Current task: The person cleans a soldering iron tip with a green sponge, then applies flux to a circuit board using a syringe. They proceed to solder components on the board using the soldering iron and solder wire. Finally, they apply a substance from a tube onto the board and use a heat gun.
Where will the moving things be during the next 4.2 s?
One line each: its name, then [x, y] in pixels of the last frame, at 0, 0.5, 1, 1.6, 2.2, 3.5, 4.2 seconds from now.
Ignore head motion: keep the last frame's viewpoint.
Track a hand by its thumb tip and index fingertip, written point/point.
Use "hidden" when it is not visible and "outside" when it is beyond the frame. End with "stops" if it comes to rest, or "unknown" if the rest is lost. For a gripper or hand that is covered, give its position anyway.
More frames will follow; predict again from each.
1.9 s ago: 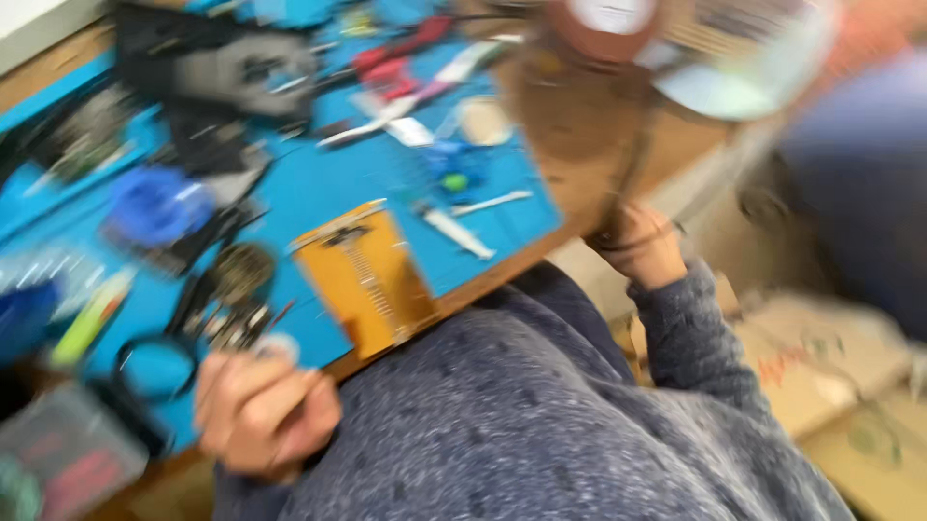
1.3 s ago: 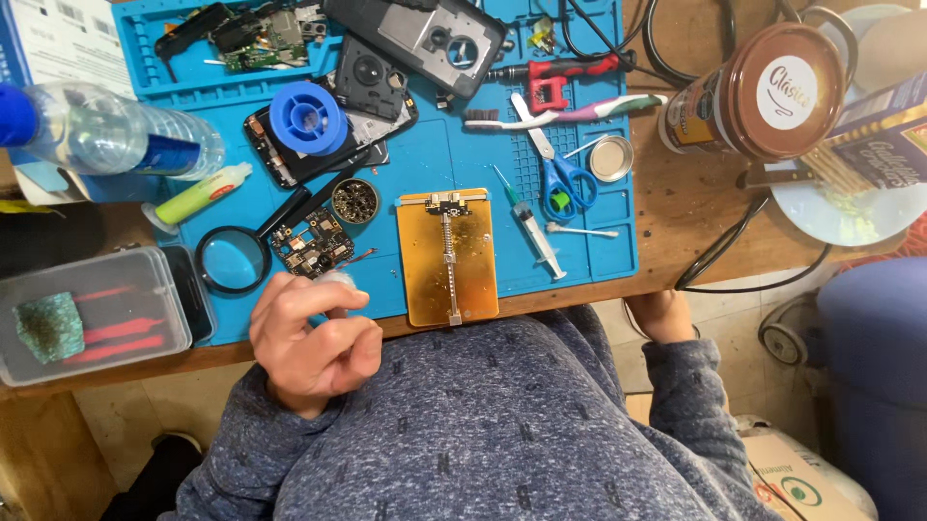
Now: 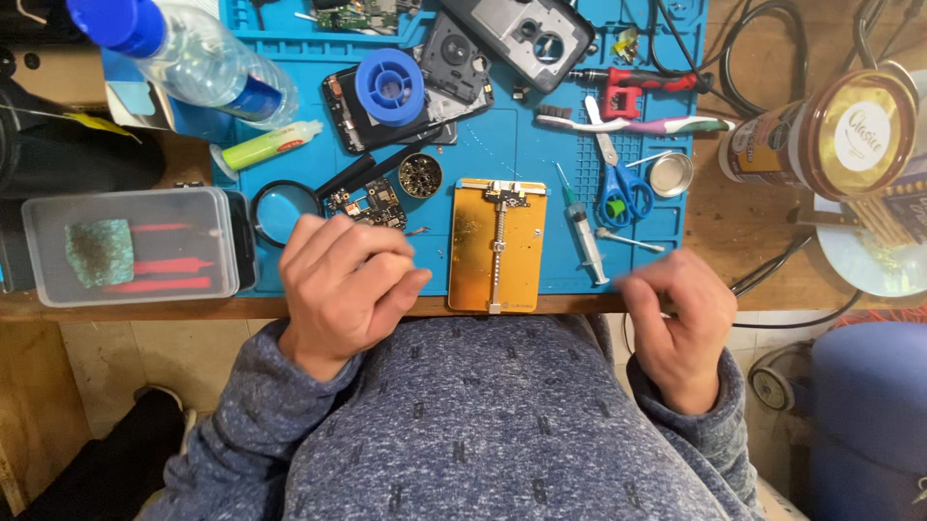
left hand: [427, 272]/[410, 274] [305, 172]/[302, 136] [303, 166]/[311, 125] [380, 223]/[379, 210] [381, 220]/[384, 216] [387, 252]/[368, 261] [386, 253]/[366, 262]
right hand: [625, 275]/[619, 286] [589, 262]/[602, 248] [547, 228]/[556, 190] outside outside outside outside

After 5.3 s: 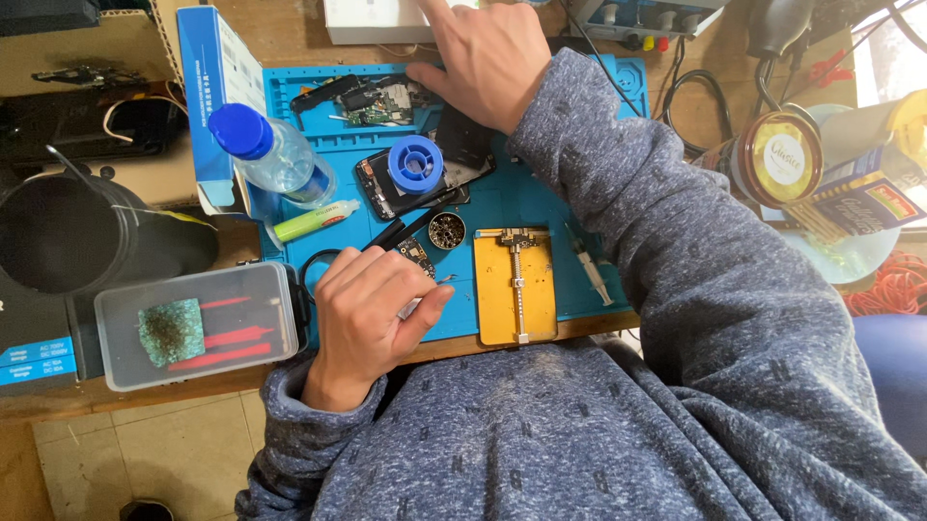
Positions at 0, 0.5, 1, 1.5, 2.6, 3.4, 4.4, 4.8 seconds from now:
small round tin of brass wool: [446, 230] [446, 230] [446, 230] [446, 230] [446, 230] [446, 230] [466, 235] [509, 202]
left hand: [450, 285]/[423, 300] [451, 286]/[424, 300] [415, 266]/[395, 234] [492, 253]/[480, 232] [444, 350]/[444, 348] [427, 327]/[409, 323] [478, 244]/[460, 195] [516, 216]/[523, 163]
right hand: [405, 66]/outside [452, 82]/[499, 10] [659, 355]/[648, 348] [714, 335]/[714, 327] [626, 327]/[653, 334] [697, 339]/[694, 389] [607, 300]/[603, 282] [590, 298]/[587, 287]

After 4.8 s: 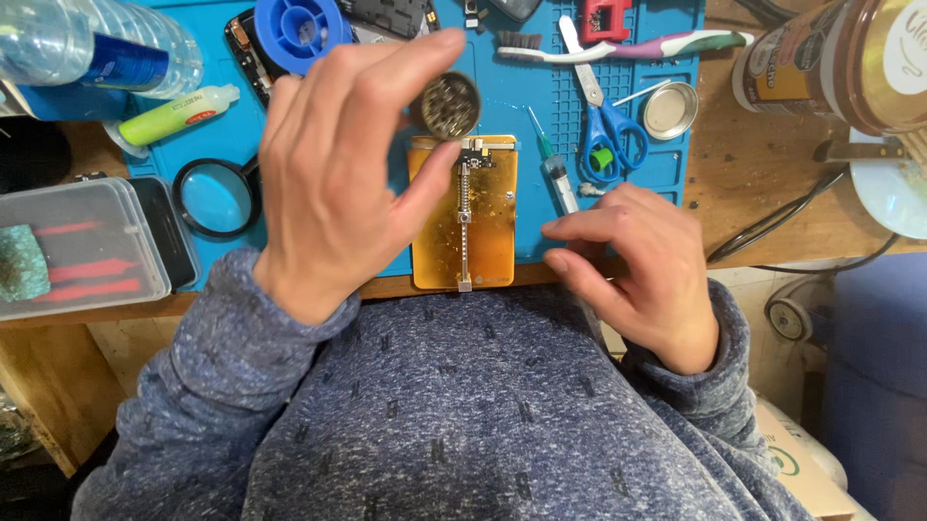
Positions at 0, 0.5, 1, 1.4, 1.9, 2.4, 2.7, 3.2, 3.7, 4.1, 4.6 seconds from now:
green flux tube with red label: [174, 116] [174, 116] [225, 114] [224, 116] [369, 235] [388, 261] [410, 271] [364, 275] [299, 226] [333, 226] [303, 265]
small round tin of brass wool: [449, 104] [475, 101] stops
purple and white toothbrush: [626, 51] [626, 51] [626, 51] [626, 51] [626, 51] [626, 51] [626, 51] [606, 56] [749, 164] [613, 184] [549, 197]
left hand: [451, 129]/[441, 45] [283, 129]/[276, 88] [186, 116]/[215, 95] [215, 132]/[221, 91] [381, 240]/[293, 165] [400, 278]/[337, 193] [421, 307]/[408, 251] [409, 300]/[376, 260] [316, 253]/[310, 195] [366, 253]/[344, 198] [353, 292]/[349, 222]
right hand: [549, 253]/[551, 235] [541, 250]/[541, 235] [553, 270]/[551, 256] [627, 240]/[636, 225] [560, 225]/[606, 233] [399, 293]/[420, 256] [421, 283]/[447, 244] [561, 92]/[564, 54] [771, 162]/[819, 173] [686, 189]/[667, 190] [527, 218]/[520, 191]

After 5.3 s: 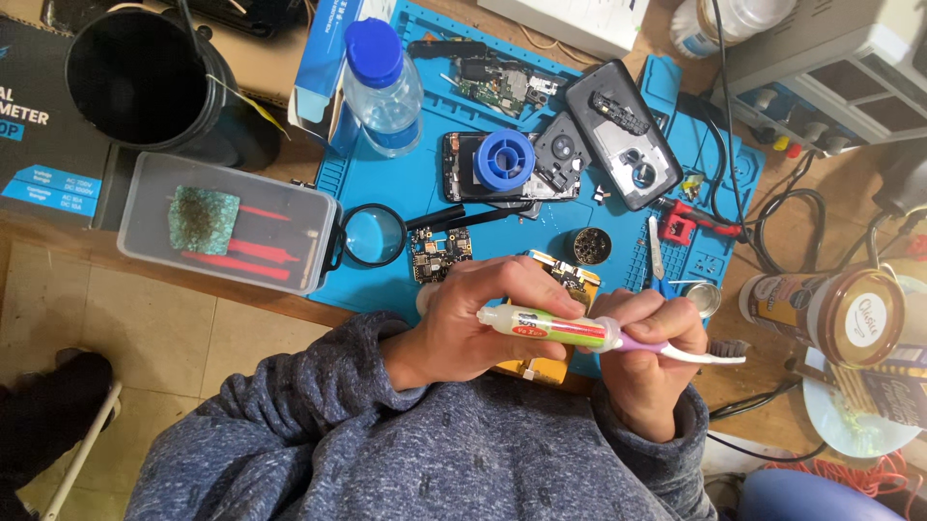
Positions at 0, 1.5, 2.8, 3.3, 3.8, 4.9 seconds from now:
green flux tube with red label: [547, 326] [552, 326] [520, 298] [530, 308] [576, 337] [649, 295]
purple and white toothbrush: [655, 347] [657, 343] [771, 354] [680, 275] stops
left hand: [563, 358]/[572, 310] [562, 355]/[568, 313] [543, 329]/[543, 291] [558, 335]/[540, 292] [597, 363]/[605, 319] [554, 327]/[533, 331]
right hand: [635, 358]/[635, 338] [637, 353]/[642, 339] [784, 348]/[750, 348] [677, 294]/[718, 260] [594, 371]/[596, 305] [670, 295]/[678, 294]

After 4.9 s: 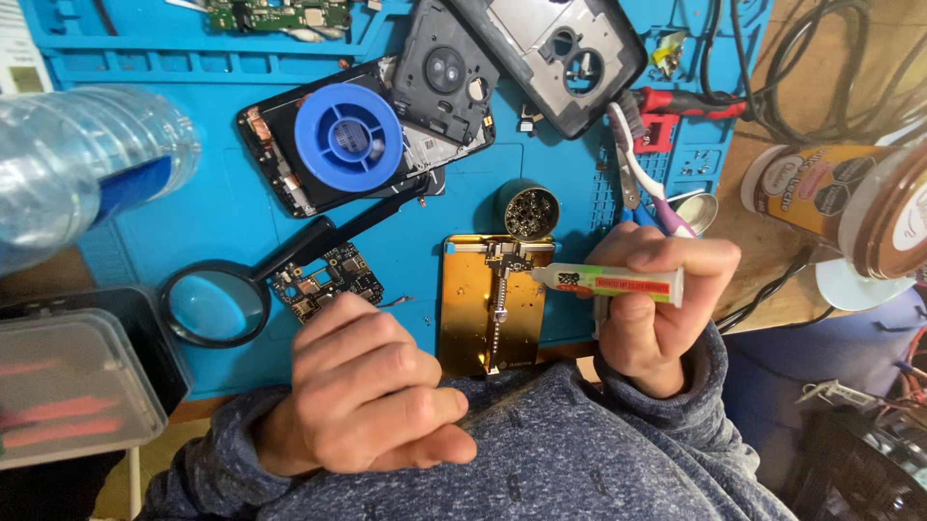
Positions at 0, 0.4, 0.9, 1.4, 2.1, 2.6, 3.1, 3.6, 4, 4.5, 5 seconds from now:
green flux tube with red label: [611, 284] [602, 284] [586, 298] [586, 308] [588, 304] [579, 306] [591, 294] [584, 302] [592, 294] [571, 303] [575, 307]
left hand: [473, 451]/[460, 401] [470, 438]/[457, 397] [465, 436]/[453, 397] stops
right hand: [640, 293]/[652, 266] [621, 298]/[642, 269] [595, 318]/[627, 293] [589, 333]/[629, 308] [590, 328]/[630, 305] [583, 327]/[622, 303] [595, 316]/[627, 291] [588, 320]/[617, 299] [599, 314]/[641, 294] [576, 337]/[605, 319] [574, 332]/[586, 323]

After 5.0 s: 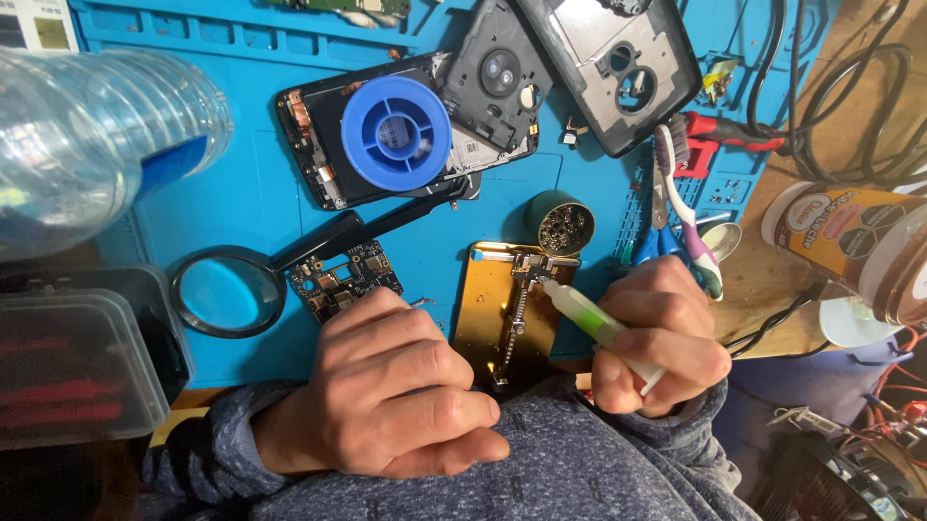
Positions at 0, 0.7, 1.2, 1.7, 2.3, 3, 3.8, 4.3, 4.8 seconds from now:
green flux tube with red label: [600, 326] [607, 326] [603, 325] [614, 318] [609, 320] [717, 317] [689, 309] [706, 335] [706, 335]
left hand: [502, 454]/[486, 407] [510, 456]/[495, 409] [510, 455]/[496, 411] [514, 451]/[496, 405] [515, 452]/[496, 411] [483, 514]/[496, 427] [491, 464]/[428, 452] [489, 412]/[487, 399] [465, 404]/[460, 382]
right hand: [599, 351]/[608, 342] [604, 345]/[614, 341] [603, 346]/[616, 342] [608, 339]/[614, 337] [607, 341]/[622, 339] [683, 330]/[728, 337] [660, 311]/[687, 322] outside outside

